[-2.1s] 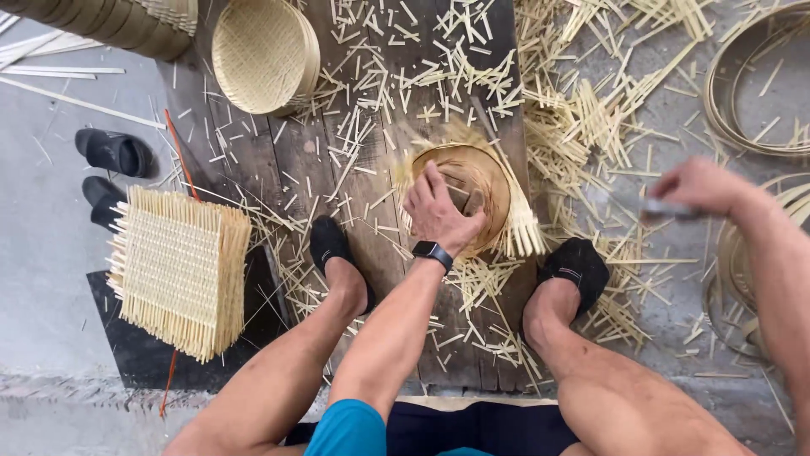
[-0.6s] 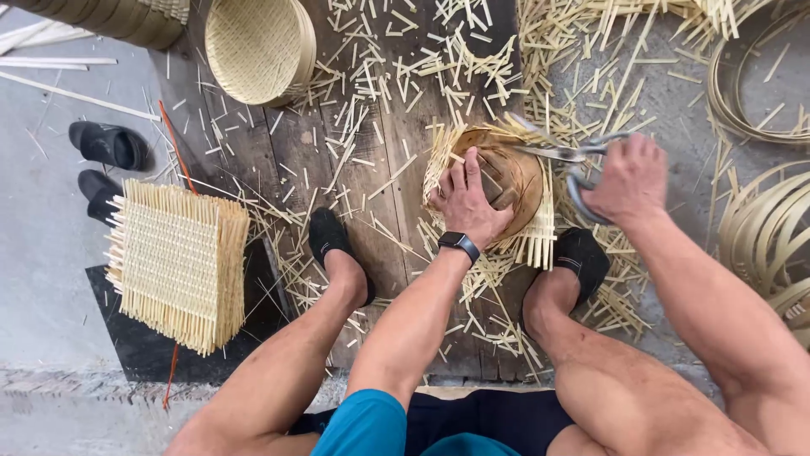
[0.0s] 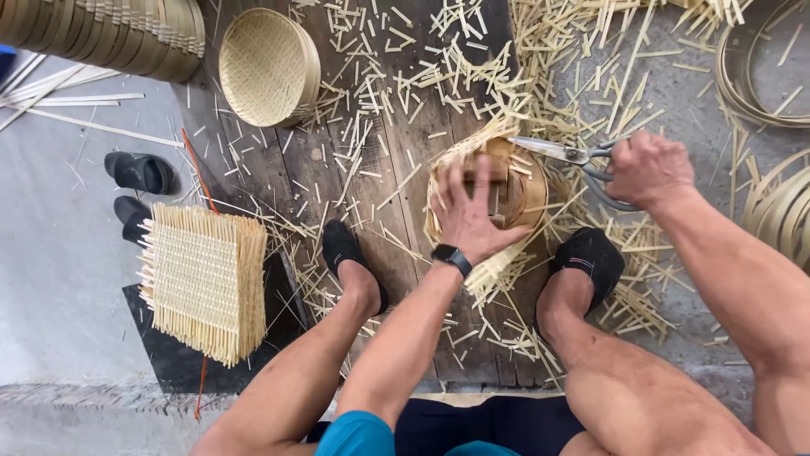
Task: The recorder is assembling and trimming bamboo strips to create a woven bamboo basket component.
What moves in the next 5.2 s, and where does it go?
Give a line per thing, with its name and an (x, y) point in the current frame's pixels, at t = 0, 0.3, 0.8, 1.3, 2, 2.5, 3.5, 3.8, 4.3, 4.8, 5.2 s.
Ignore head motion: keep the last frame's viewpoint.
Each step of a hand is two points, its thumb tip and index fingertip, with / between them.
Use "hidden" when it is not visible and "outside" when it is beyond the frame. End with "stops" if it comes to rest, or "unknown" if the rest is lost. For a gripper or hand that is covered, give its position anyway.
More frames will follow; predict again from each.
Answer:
large metal scissors: (580, 157) (561, 153) (589, 161) (579, 150) (594, 170) (599, 181) (544, 149) (603, 126) (620, 126) stops
round wooden mold with block handle: (500, 193) (502, 197) (500, 192) (497, 193) (492, 203) (491, 193) (494, 197) (495, 203) (481, 217) stops
round woven bamboo tray: (491, 196) (495, 199) (492, 195) (493, 195) (486, 201) (486, 194) (488, 198) (487, 204) (483, 211) (489, 210) (484, 218)
long woven bamboo offcut: hidden hidden hidden hidden (624, 153) (624, 153) (634, 136) (675, 127) (733, 82) stops
small bunch of bamboo trimmings: hidden hidden hidden hidden hidden hidden hidden (561, 167) (532, 168) (765, 66) hidden
left hand: (512, 224)/(484, 157) (506, 224)/(480, 161) (495, 223)/(485, 167) (514, 217)/(453, 162) (484, 238)/(485, 161) (507, 227)/(465, 158) (519, 225)/(492, 167) (511, 245)/(506, 179) (471, 159)/(464, 148) (495, 163)/(487, 155) (455, 155)/(445, 155)
right hand: (607, 164)/(629, 155) (580, 167)/(611, 149) (603, 164)/(624, 150) (604, 173)/(620, 161) (593, 160)/(607, 149) (591, 158)/(602, 155) (641, 114)/(650, 119) (629, 118)/(629, 130) (554, 189)/(585, 158) (535, 209)/(539, 209) (534, 220)/(544, 218)

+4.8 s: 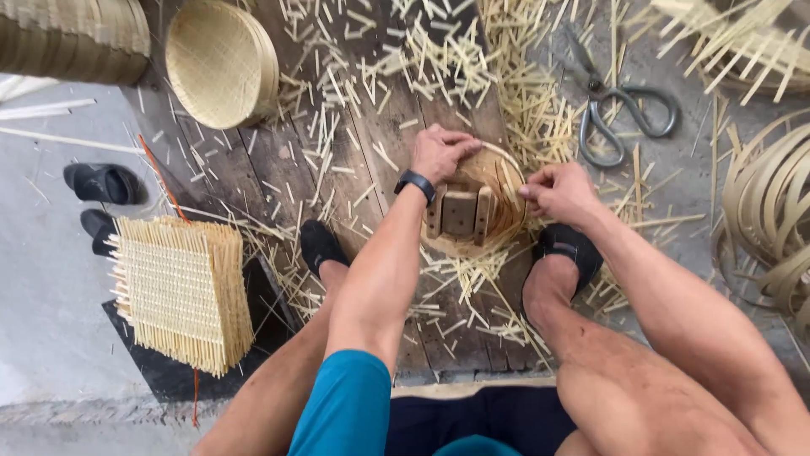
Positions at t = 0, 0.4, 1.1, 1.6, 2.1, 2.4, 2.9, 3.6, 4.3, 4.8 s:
round wooden mold with block handle: (468, 205) (468, 205) (468, 189) (464, 182) (490, 179) (593, 146) (616, 162) (625, 197) (499, 166) (465, 169)
round woven bamboo tray: (472, 199) (467, 207) (467, 193) (453, 179) (468, 160) (430, 193) (418, 161) (206, 77) (227, 70) (227, 70)
left hand: (476, 149)/(467, 141) (434, 144)/(424, 144) (431, 227)/(440, 224) (425, 224)/(426, 215) (425, 175)/(435, 157) (371, 169)/(374, 204) (464, 205)/(464, 181) (254, 128)/(258, 111) (444, 178)/(443, 166) (227, 294)/(195, 282)
right hand: (519, 194)/(524, 193) (520, 205)/(530, 202) (519, 213)/(513, 212) (511, 203)/(521, 194) (488, 194)/(517, 165) (650, 166)/(593, 134) (655, 183)/(617, 149) (649, 186)/(620, 170) (542, 159)/(514, 146) (507, 193)/(505, 187)

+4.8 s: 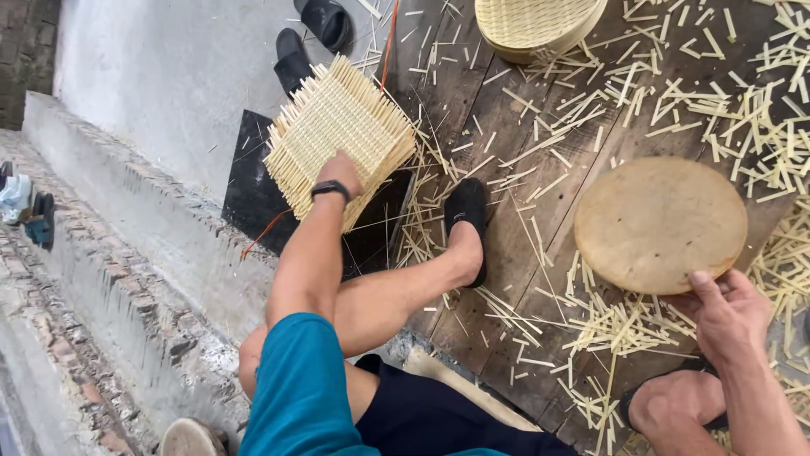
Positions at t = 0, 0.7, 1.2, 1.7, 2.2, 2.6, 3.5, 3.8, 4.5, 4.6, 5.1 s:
woven bamboo mat: (339, 137) (686, 155) (687, 208) (693, 203) (696, 198) (716, 193) (750, 210) stops
thin bamboo rim strip: hidden hidden hidden hidden hidden hidden outside outside (742, 346) (740, 305) (750, 398)
left hand: (358, 177)/(339, 148) (556, 242)/(582, 222) (564, 202)/(558, 195) (555, 192)/(554, 177) (550, 188)/(540, 172) (555, 184)/(520, 135) (536, 153)/(495, 117) (732, 147)/(756, 124) (696, 152)/(716, 173) (681, 136)/(719, 163) (749, 188)/(774, 205)
right hand: (694, 274)/(690, 267) outside/(741, 235) (712, 252)/(726, 237) outside outside outside outside outside outside outside (783, 241)/outside

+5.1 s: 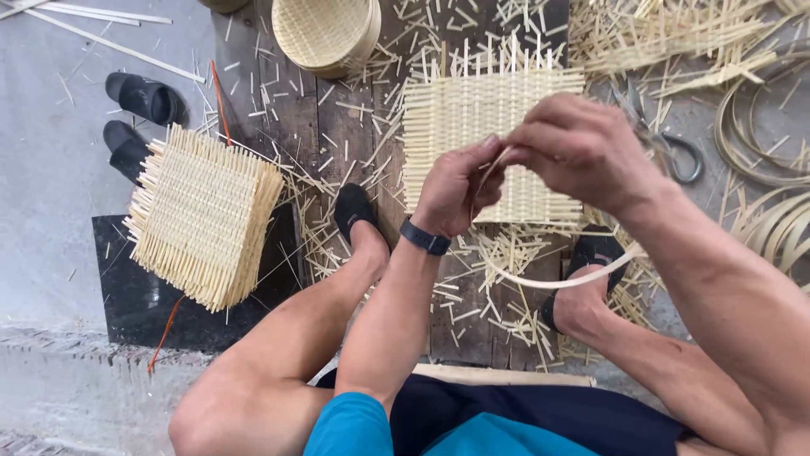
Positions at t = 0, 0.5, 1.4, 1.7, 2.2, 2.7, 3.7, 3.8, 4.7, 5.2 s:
thin bamboo rim strip: (551, 284) (553, 278) (501, 224) (486, 230) (486, 231) (492, 229) (525, 122) (523, 120) (487, 213) (485, 210)
left hand: (486, 132)/(509, 140) (468, 110)/(510, 170) (419, 126)/(425, 122) (427, 167)/(420, 161) (432, 171)/(424, 166) (432, 178)/(426, 169) (473, 108)/(474, 102) (474, 102)/(475, 103) (468, 90)/(448, 77) (428, 123)/(433, 134)
right hand: (512, 161)/(518, 131) (517, 145)/(536, 116) (565, 150)/(571, 143) (544, 160)/(551, 146) (550, 155)/(553, 148) (556, 152)/(562, 149) (454, 214)/(450, 173) (455, 207)/(450, 170) (466, 60)/(458, 80) (438, 104)/(474, 111)

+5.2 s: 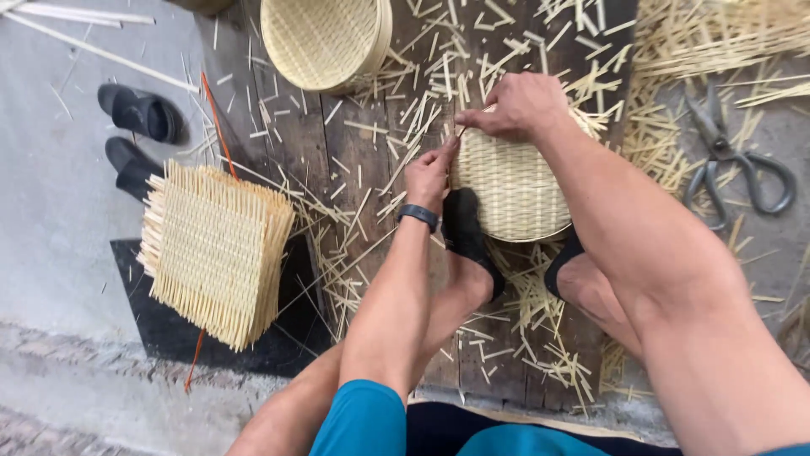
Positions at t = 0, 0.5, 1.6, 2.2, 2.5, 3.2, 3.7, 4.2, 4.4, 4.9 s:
large metal scissors: (723, 152) (723, 152) (672, 215) (634, 240) (605, 206) (604, 184) (613, 187) (621, 183) (617, 181) (615, 181)
round wooden mold with block handle: (636, 301) (636, 301) (524, 204) (531, 206) (533, 211) (539, 217) stops
woven bamboo mat: (513, 175) (541, 155) (534, 220) (537, 219) (543, 223) (544, 231) (545, 223) (547, 223) stops
thin bamboo rim strip: (516, 239) (540, 167) hidden hidden hidden hidden hidden hidden hidden hidden
left hand: (449, 139)/(455, 148) (509, 173)/(519, 146) (516, 248)/(555, 180) (554, 241)/(537, 176) (553, 241)/(538, 176) (536, 256)/(576, 197) (586, 222)/(523, 176) (568, 251)/(554, 181) (562, 267)/(573, 191) (542, 253)/(534, 180)
right hand: (460, 123)/(503, 124) (789, 227)/(800, 219) (641, 245)/(651, 237) (619, 263)/(659, 246) (629, 228)/(653, 231) (645, 203)/(657, 201) (652, 200)/(667, 206) (640, 199)/(674, 194) (662, 190)/(670, 198) (655, 194)/(671, 197)

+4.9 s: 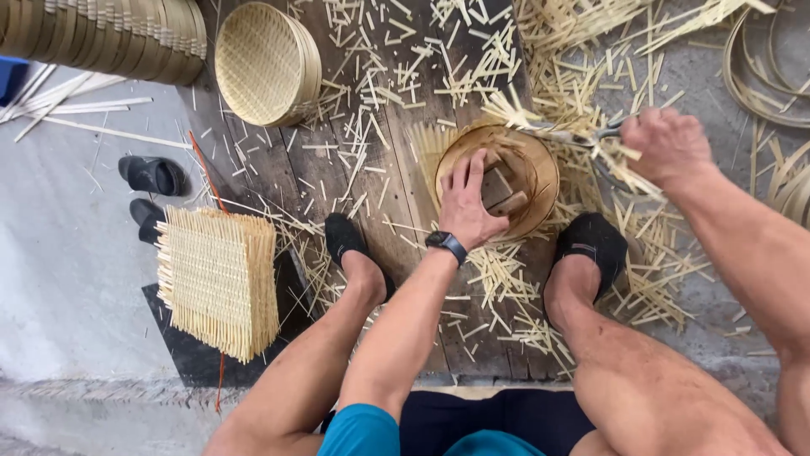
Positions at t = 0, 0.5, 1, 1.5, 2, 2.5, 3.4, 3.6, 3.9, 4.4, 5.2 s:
large metal scissors: (589, 137) (573, 144) (558, 134) (575, 150) (597, 163) (655, 138) (643, 136) stops
round wooden mold with block handle: (501, 185) (498, 191) (505, 182) (502, 192) (502, 198) (497, 200) (486, 199) (500, 222) (488, 222) (484, 202) (509, 209)
woven bamboo mat: (495, 182) (492, 186) (499, 180) (498, 193) (496, 199) (497, 201) (487, 200) (502, 223) (492, 226) (487, 204) (498, 177)
long woven bamboo offcut: (582, 139) (582, 139) (582, 139) (582, 139) (568, 122) (691, 119) stops
left hand: (506, 219)/(477, 151) (498, 224)/(497, 153) (506, 207)/(485, 141) (522, 217)/(517, 167) (501, 240)/(526, 195) (488, 150)/(478, 124) (442, 172)/(436, 168) (451, 202)/(456, 204) (439, 210)/(444, 211) (458, 239)/(462, 233) (467, 190)/(473, 166)
right hand: (626, 141)/(647, 141) (616, 161)/(626, 148) (604, 157)/(620, 119) (606, 151)/(628, 142) (608, 157)/(615, 144) (630, 168)/(707, 121) (545, 206)/(555, 200) (558, 221)/(568, 215) (550, 217)/(544, 215) (534, 222)/(535, 227) (521, 212)/(542, 176)

